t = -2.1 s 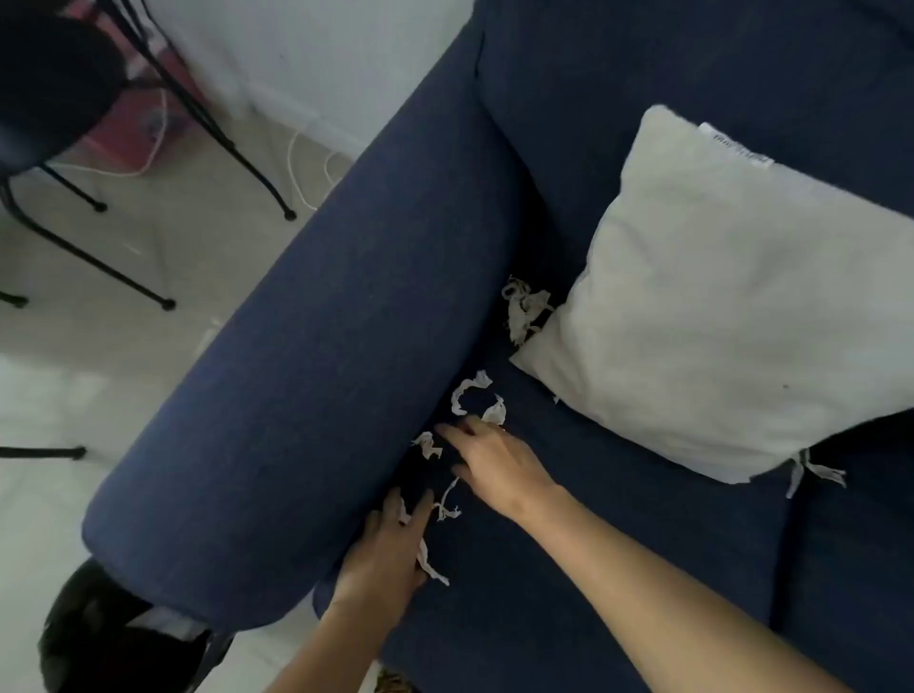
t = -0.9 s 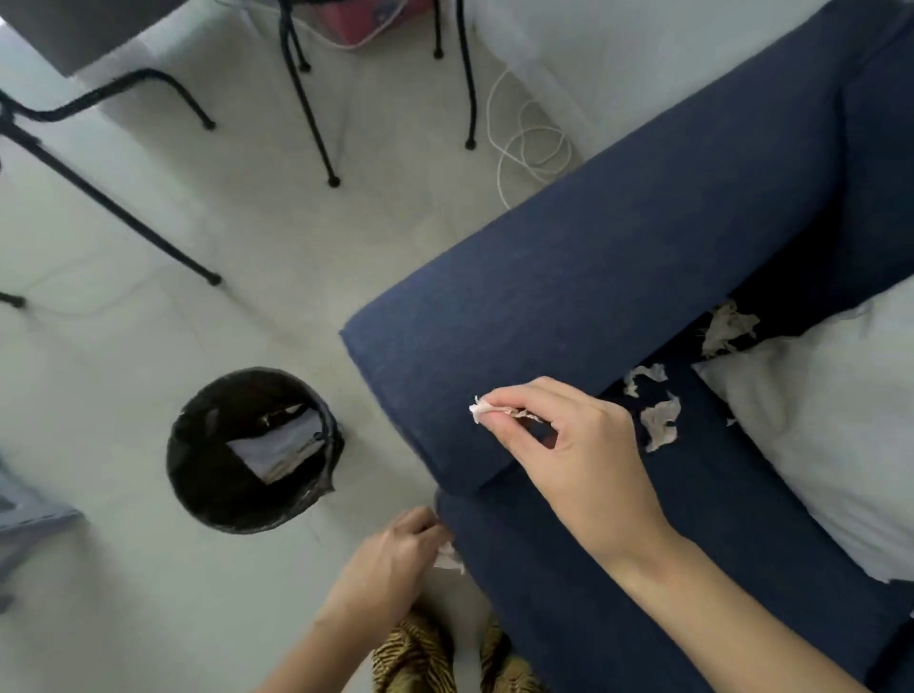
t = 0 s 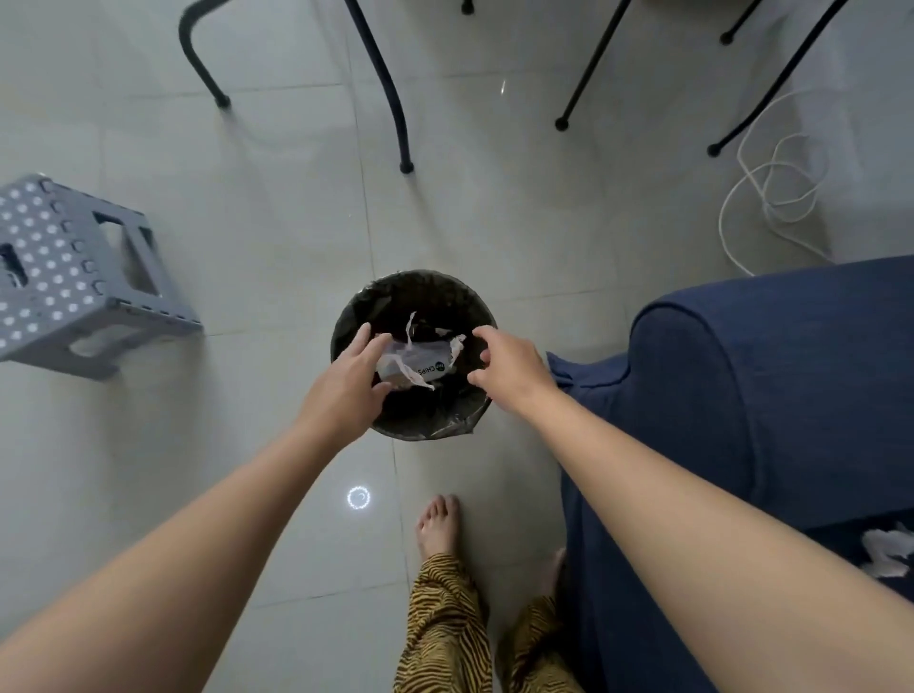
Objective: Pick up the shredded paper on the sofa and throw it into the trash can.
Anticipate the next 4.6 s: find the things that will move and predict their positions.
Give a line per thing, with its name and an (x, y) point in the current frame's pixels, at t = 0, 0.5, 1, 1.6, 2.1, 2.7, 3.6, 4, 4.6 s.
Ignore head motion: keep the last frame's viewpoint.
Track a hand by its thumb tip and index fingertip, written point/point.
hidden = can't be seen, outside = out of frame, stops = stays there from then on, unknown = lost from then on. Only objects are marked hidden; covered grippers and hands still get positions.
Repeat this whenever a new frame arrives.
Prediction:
curled white paper scrap: (887, 497) (887, 497) (887, 497) (887, 497) (887, 497) outside (404, 362) (397, 346) hidden
flat white paper scrap: (887, 552) (887, 552) (887, 552) (887, 552) (887, 552) outside (518, 367) (461, 348) hidden
left hand: (386, 383)/(387, 332) (566, 352)/(529, 248) outside outside (874, 568)/outside outside (391, 373)/(406, 352) (374, 383)/(360, 324) (648, 254)/(596, 163)
right hand: (475, 377)/(477, 338) (600, 330)/(634, 245) outside outside (893, 507)/(862, 480) outside (542, 353)/(527, 353) (474, 367)/(467, 344) (702, 272)/(742, 191)

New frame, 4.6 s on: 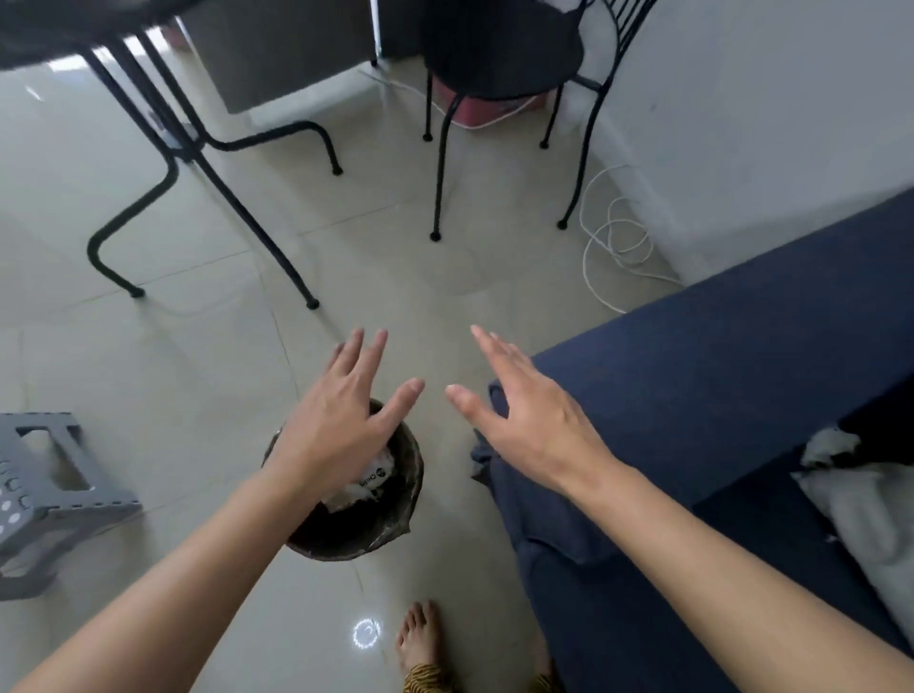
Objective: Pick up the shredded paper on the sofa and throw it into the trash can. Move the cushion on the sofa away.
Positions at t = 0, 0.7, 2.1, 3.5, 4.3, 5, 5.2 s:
tangled clump of shredded paper: (830, 446) (830, 446) (830, 446) (781, 436) (742, 376) (356, 436) (344, 477)
looped white paper strip: hidden hidden outside (874, 538) outside (453, 394) (388, 440)
white square cushion: (871, 522) (871, 522) outside outside stops
left hand: (421, 379)/(383, 319) outside outside/(878, 593) (822, 468)/(824, 474) (906, 409)/outside (362, 433)/(360, 401) (312, 471)/(313, 454)
right hand: (450, 385)/(476, 318) outside outside (880, 560)/(862, 546) outside (447, 380)/(440, 376) (385, 422)/(376, 421)

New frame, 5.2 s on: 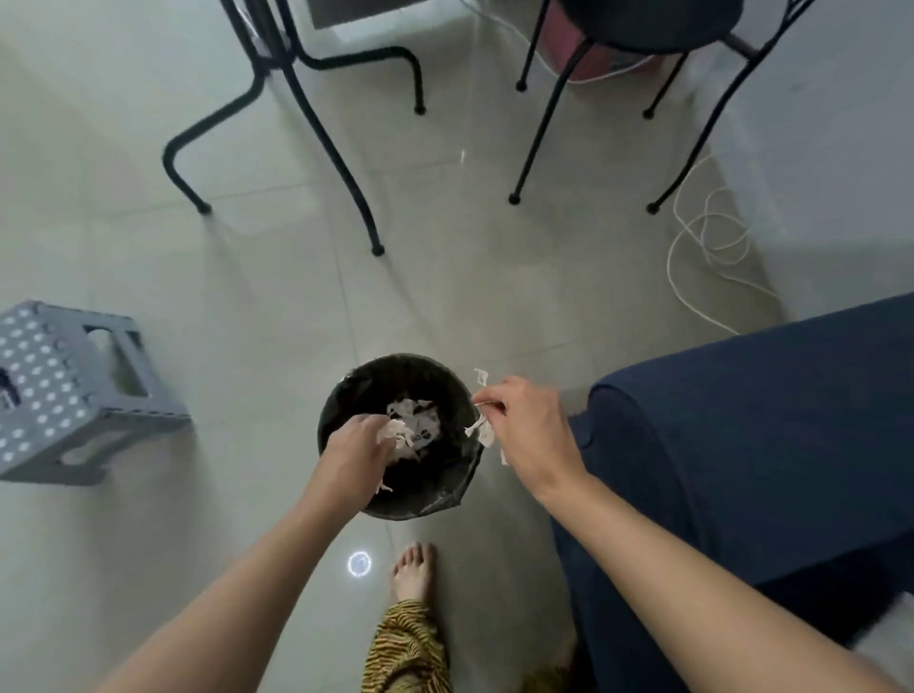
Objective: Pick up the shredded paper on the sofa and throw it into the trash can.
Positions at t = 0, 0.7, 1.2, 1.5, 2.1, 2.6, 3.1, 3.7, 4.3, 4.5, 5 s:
looped white paper strip: (483, 421) (400, 460) (400, 441) hidden hidden hidden hidden hidden hidden hidden hidden
forked white paper strip: outside outside outside outside outside outside outside outside outside outside (714, 377)
left hand: (392, 436)/(391, 416) (355, 467)/(322, 410) (377, 453)/(352, 407) (415, 401)/(384, 351) outside outside outside outside outside outside (645, 405)/(595, 290)
right hand: (482, 402)/(470, 398) (392, 459)/(413, 385) (422, 437)/(421, 431) (438, 392)/(462, 356) outside outside outside outside outside outside (705, 373)/(713, 380)

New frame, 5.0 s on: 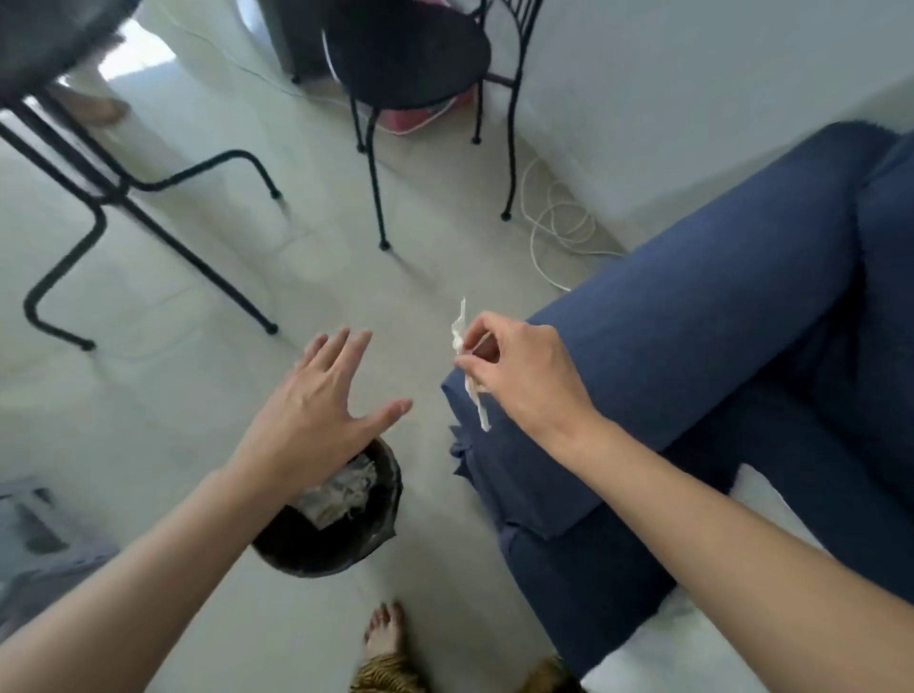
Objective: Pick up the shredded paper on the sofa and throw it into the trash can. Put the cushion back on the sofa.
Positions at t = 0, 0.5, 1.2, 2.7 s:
forked white paper strip: (466, 357) (316, 464) hidden hidden
white square cushion: (700, 629) hidden hidden (741, 661)
left hand: (411, 398)/(367, 321) (224, 504)/(192, 456) (231, 479)/(197, 427) outside/(873, 553)
right hand: (458, 357)/(464, 360) (324, 462)/(320, 465) (264, 442)/(303, 399) outside

